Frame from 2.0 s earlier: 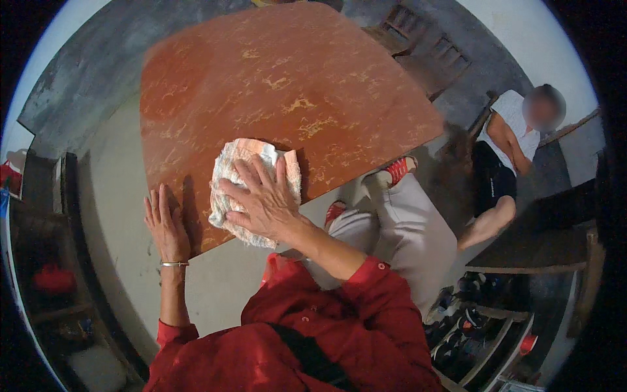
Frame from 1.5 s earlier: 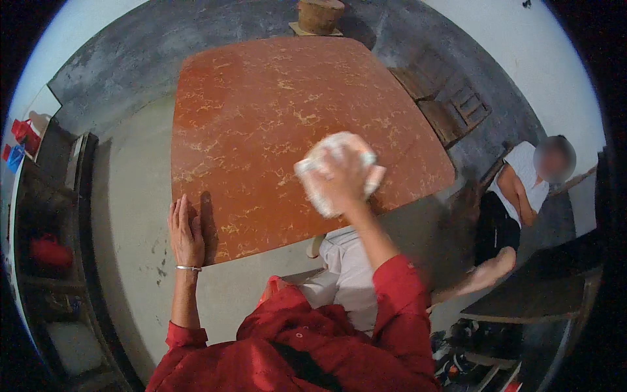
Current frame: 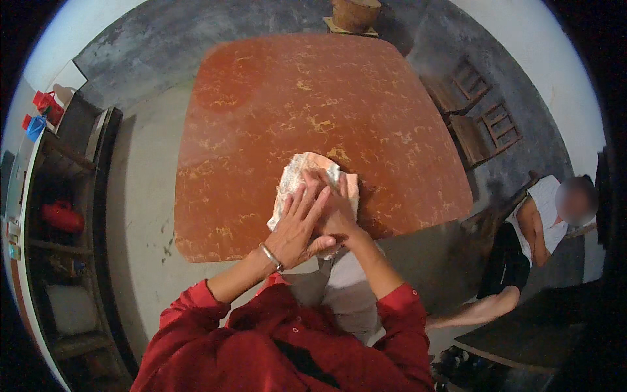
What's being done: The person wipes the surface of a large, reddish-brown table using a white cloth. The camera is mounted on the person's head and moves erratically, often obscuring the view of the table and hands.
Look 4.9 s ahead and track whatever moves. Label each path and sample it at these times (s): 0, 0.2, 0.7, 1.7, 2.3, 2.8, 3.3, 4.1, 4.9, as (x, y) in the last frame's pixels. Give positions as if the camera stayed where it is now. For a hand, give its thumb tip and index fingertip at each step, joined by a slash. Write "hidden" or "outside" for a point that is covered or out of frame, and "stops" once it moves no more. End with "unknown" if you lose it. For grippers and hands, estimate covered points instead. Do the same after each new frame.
white and orange cloth: (312, 198) (310, 201) (318, 177) (306, 188) (219, 169) (284, 159) (220, 220) (205, 212) (291, 224)
left hand: (335, 245)/(326, 192) (336, 228)/(332, 184) (332, 194)/(342, 170) (319, 206)/(329, 179) (240, 179)/(237, 152) (300, 174)/(302, 147) (239, 237)/(240, 207) (223, 225)/(224, 194) (302, 257)/(315, 225)
right hand: (303, 214)/(307, 176) (369, 200)/(374, 179) (282, 284)/(274, 280) (294, 266)/(291, 264) (295, 262)/(292, 259) stops

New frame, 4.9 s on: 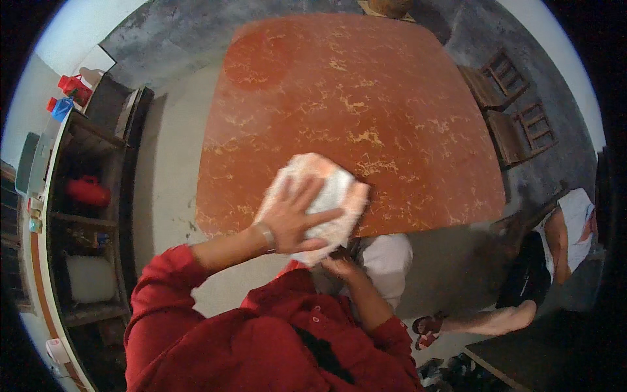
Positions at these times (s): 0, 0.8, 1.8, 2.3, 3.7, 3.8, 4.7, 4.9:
white and orange cloth: (315, 208) (361, 157) (336, 187) (414, 183) (492, 191) (493, 192) (418, 178) (468, 200)
left hand: (323, 244)/(340, 210) (370, 175)/(382, 150) (345, 216)/(361, 187) (412, 195)/(424, 166) (319, 222)/(335, 197) (319, 222)/(336, 197) (311, 222)/(325, 199) (315, 224)/(330, 200)
right hand: (316, 252)/(314, 244) (319, 248)/(320, 249) (314, 251)/(313, 247) (351, 258)/(344, 260) (479, 181)/(493, 173) (481, 180)/(495, 173) (396, 182)/(407, 157) (447, 195)/(464, 179)

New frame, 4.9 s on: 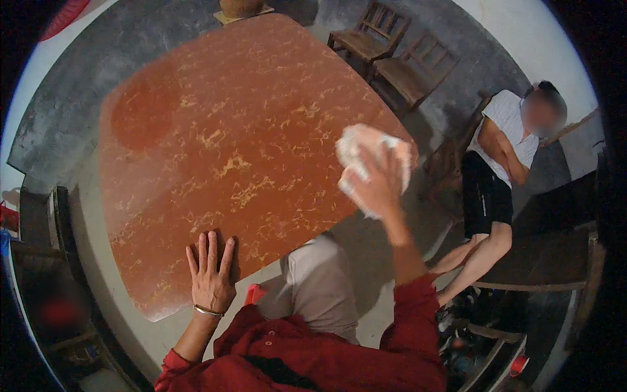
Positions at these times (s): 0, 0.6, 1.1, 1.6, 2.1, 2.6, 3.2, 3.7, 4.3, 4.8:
white and orange cloth: (374, 168) (353, 179) (332, 174) (343, 135) (384, 135) (305, 178) (277, 141) (347, 92) (358, 111) (250, 166)
right hand: (349, 175)/(361, 150) (331, 193)/(337, 163) (307, 190)/(313, 157) (314, 144)/(322, 118) (359, 133)/(375, 114) (288, 199)/(283, 165) (261, 157)/(260, 128) (318, 92)/(336, 75) (334, 113)/(346, 91) (240, 193)/(228, 164)

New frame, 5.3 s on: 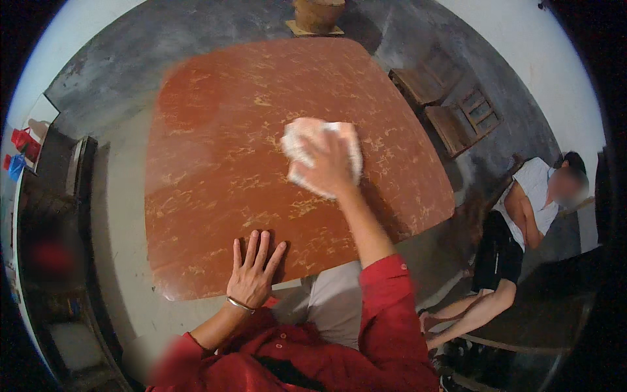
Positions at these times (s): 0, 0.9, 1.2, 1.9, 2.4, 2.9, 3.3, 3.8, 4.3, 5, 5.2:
white and orange cloth: (322, 157) (254, 203) (326, 146) (309, 158) (249, 190) (231, 172) (183, 238) (168, 157) (209, 222) (226, 208) (210, 144)
left hand: (268, 269)/(283, 243) (266, 271)/(278, 245) (272, 272)/(284, 247) (272, 274)/(284, 249) (284, 290)/(263, 232) (261, 183)/(252, 151) (211, 253)/(199, 220) (187, 154)/(175, 138) (232, 247)/(230, 209) (243, 237)/(249, 201) (236, 149)/(224, 125)
right hand: (296, 166)/(302, 139) (246, 232)/(230, 209) (306, 153)/(310, 130) (292, 172)/(287, 146) (245, 186)/(245, 149) (285, 281)/(275, 271) (268, 312)/(259, 308) (267, 294)/(273, 290) (259, 307)/(259, 298) (266, 294)/(259, 277) (261, 294)/(256, 282)

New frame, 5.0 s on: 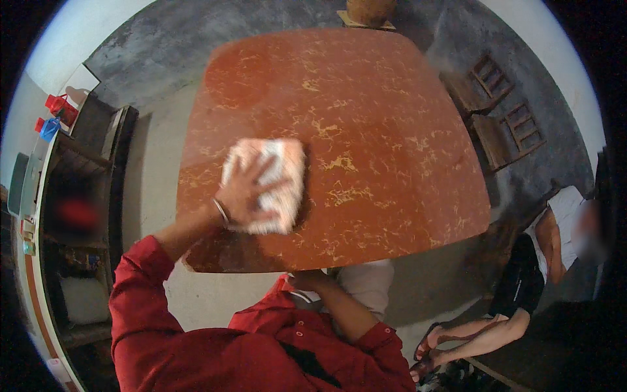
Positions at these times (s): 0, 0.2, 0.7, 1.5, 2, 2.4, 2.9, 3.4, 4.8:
white and orange cloth: (264, 185) (255, 120) (298, 197) (320, 210) (357, 196) (292, 175) (332, 231) (198, 196) (251, 126)
left hand: (276, 217)/(288, 182) (282, 129)/(272, 104) (301, 237)/(322, 202) (320, 252)/(344, 217) (370, 235)/(388, 199) (311, 202)/(316, 165) (344, 271)/(364, 235) (213, 202)/(206, 173) (280, 132)/(267, 107)

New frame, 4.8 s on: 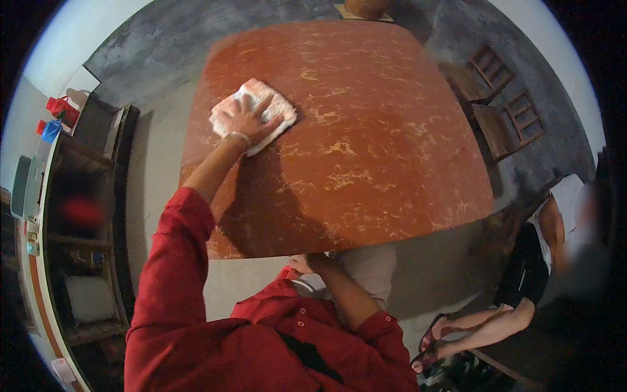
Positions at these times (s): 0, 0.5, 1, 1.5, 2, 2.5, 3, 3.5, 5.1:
white and orange cloth: (253, 116) (305, 186) (294, 191) (225, 160) (293, 195) (407, 133) (336, 173) (353, 204) (464, 178)
left hand: (281, 121)/(269, 98) (311, 223)/(325, 184) (238, 253)/(222, 223) (255, 255)/(248, 232) (261, 245)/(240, 211) (259, 238)/(240, 206) (258, 237)/(240, 206) (256, 234)/(244, 206) (249, 239)/(240, 211)
right hand: (288, 260)/(284, 243) (292, 279)/(291, 274) (272, 200)/(272, 167) (206, 163)/(203, 146) (272, 226)/(262, 191) (384, 125)/(396, 109) (313, 183)/(312, 157) (323, 213)/(333, 185) (446, 169)/(468, 153)

